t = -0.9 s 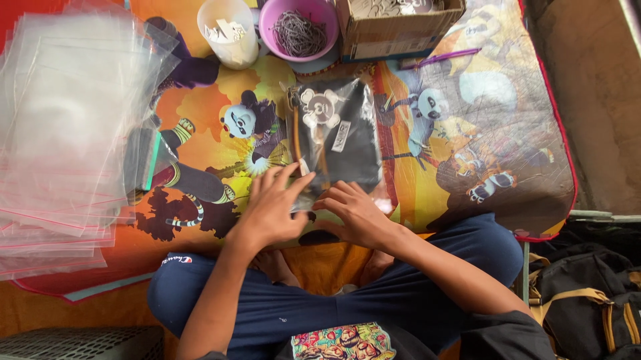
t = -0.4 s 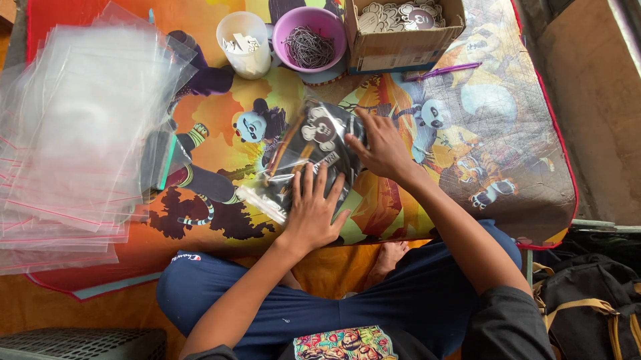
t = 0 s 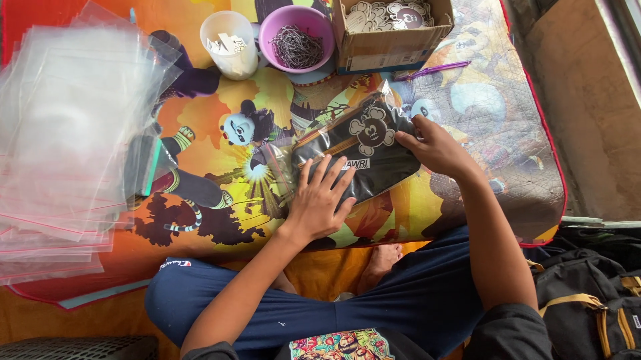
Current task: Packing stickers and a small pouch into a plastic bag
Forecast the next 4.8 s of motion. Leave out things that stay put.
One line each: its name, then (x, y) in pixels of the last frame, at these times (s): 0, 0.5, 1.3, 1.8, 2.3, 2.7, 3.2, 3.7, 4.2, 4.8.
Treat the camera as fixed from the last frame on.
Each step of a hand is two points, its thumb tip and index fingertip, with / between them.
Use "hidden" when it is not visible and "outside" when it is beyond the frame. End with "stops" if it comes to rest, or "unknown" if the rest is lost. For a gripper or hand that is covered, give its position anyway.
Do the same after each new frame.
clear zip bag with black pouch and stickers: (349, 155) (332, 162) (313, 173) (313, 173) (312, 172) (312, 175) (319, 180) stops
left hand: (354, 201)/(355, 169) (363, 202)/(360, 176) (314, 167)/(313, 144) (313, 168)/(313, 135) (312, 171)/(314, 138) (315, 173)/(317, 139) (287, 159)/(289, 129) (279, 149)/(279, 151) (277, 149)/(277, 154) (274, 147)/(277, 150)
right hand: (400, 134)/(409, 140) (374, 158)/(350, 153) (315, 193)/(313, 147) (309, 196)/(311, 151) (306, 197)/(312, 155) (312, 200)/(316, 156) (308, 198)/(317, 158) stops

